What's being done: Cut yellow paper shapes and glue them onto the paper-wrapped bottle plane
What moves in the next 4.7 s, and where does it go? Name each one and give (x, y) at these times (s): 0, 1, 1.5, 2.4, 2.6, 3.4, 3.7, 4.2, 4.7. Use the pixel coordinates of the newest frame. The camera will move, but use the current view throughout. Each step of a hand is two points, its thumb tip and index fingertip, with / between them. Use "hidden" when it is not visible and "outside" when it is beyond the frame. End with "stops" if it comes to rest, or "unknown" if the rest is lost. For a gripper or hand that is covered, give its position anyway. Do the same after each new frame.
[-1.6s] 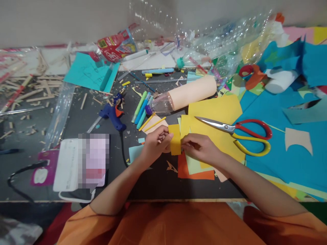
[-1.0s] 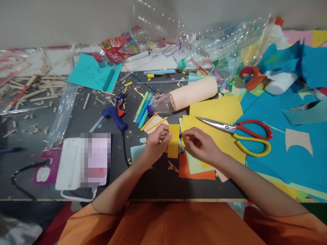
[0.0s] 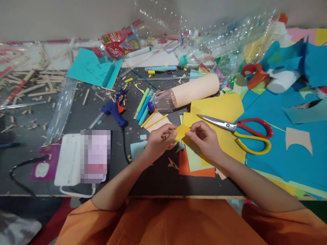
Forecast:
left hand: (178, 133)/(178, 133) (180, 132)/(180, 127) (179, 131)/(180, 127) (180, 131)/(177, 125) (179, 129)/(172, 128) (174, 131)/(174, 130) (176, 131)/(176, 130) (179, 134)/(177, 128) (182, 139)/(176, 144)

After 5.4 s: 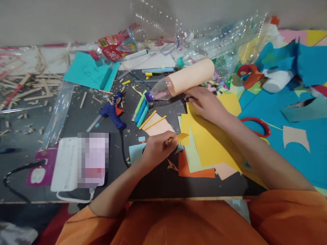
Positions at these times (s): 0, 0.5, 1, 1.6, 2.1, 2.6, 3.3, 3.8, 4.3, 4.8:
small folded yellow paper piece: (180, 137) (175, 132) (175, 130) (162, 119) (178, 134) (180, 132) stops
black pen: hidden (207, 94) (198, 111) (187, 136) (208, 142) (201, 141) (196, 139) (219, 132) (213, 127) (211, 121)
long yellow paper strip: (185, 127) (185, 127) (185, 127) (173, 109) (179, 111) stops
left hand: (176, 138)/(176, 144) (172, 134)/(176, 134) (169, 135)/(177, 129) (157, 127)/(164, 118) (173, 137)/(179, 132) (178, 142)/(181, 138) (184, 151)/(186, 141) (183, 151)/(187, 141) stops
right hand: (190, 100)/(181, 97) (217, 91)/(214, 93) unknown

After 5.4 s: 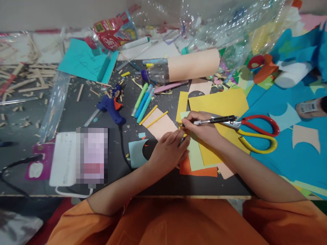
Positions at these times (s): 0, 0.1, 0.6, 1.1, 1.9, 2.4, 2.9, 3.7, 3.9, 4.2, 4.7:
black pen: (209, 121) (210, 121) (209, 122) (214, 120) (215, 119) (219, 117) (218, 116) stops
right hand: (181, 120)/(189, 128) (181, 120)/(189, 128) (181, 121)/(189, 128) (186, 116)/(193, 125) (188, 116)/(196, 124) (191, 114)/(199, 122) (190, 115)/(199, 122) (192, 115)/(202, 123) (190, 115)/(200, 123) (192, 115)/(202, 123) (192, 116)/(203, 123)

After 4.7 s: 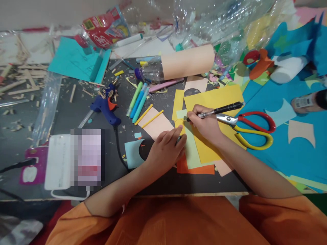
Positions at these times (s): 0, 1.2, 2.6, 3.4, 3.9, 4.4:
small folded yellow paper piece: (179, 126) (178, 128) (178, 127) (169, 124) stops
black pen: (215, 112) (197, 129) (184, 121) stops
scissors with red and yellow handles: (236, 121) (236, 121) (236, 121) (234, 121) (237, 128) (213, 142)
left hand: (181, 144)/(183, 137) (175, 137)/(179, 138) (181, 134)/(178, 143) (172, 125)/(179, 130) (172, 124)/(178, 131) (171, 126)/(174, 134)
right hand: (188, 114)/(199, 121) (187, 115)/(180, 110) (184, 118)/(186, 124) (246, 131)/(234, 115) (235, 133)/(229, 125) (232, 149)/(195, 150)

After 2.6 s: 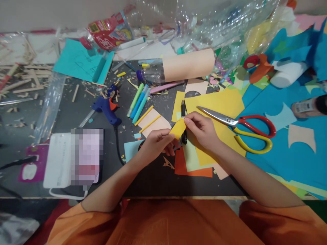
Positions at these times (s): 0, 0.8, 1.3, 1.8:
small folded yellow paper piece: (178, 129) (168, 125) stops
scissors with red and yellow handles: (236, 123) (234, 124) (237, 130) (213, 144)
left hand: (180, 135)/(177, 145) (171, 126)/(178, 132) (171, 126)/(178, 132) (171, 127)/(174, 135)
right hand: (184, 119)/(186, 126) (246, 135)/(234, 118) (235, 136)/(229, 128) (231, 152)/(194, 152)

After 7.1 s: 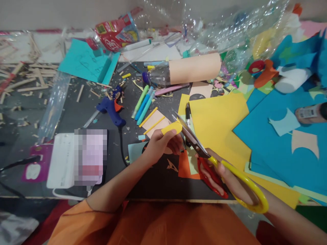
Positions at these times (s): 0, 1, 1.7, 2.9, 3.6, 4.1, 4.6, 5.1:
small folded yellow paper piece: (172, 129) (169, 126) (169, 127) (177, 134) (179, 131) (178, 136) (171, 125) (175, 115)
black pen: (188, 122) (188, 122) (188, 122) (187, 125) (215, 115) stops
scissors with red and yellow handles: (206, 156) (209, 158) (213, 159) (242, 121) stops
left hand: (180, 131)/(180, 143) (175, 128)/(176, 135) (176, 130)/(177, 139) (183, 136)/(178, 139) (177, 133)/(173, 142) (178, 134)/(173, 141) (165, 125)/(167, 126) (164, 123)/(167, 113)
right hand: (214, 165)/(203, 172) (214, 170)/(199, 166) (220, 172)/(201, 162) (189, 127)/(188, 121) (187, 129)/(189, 136) (184, 132)/(186, 140) (180, 123)/(174, 119) (186, 115)/(184, 115)

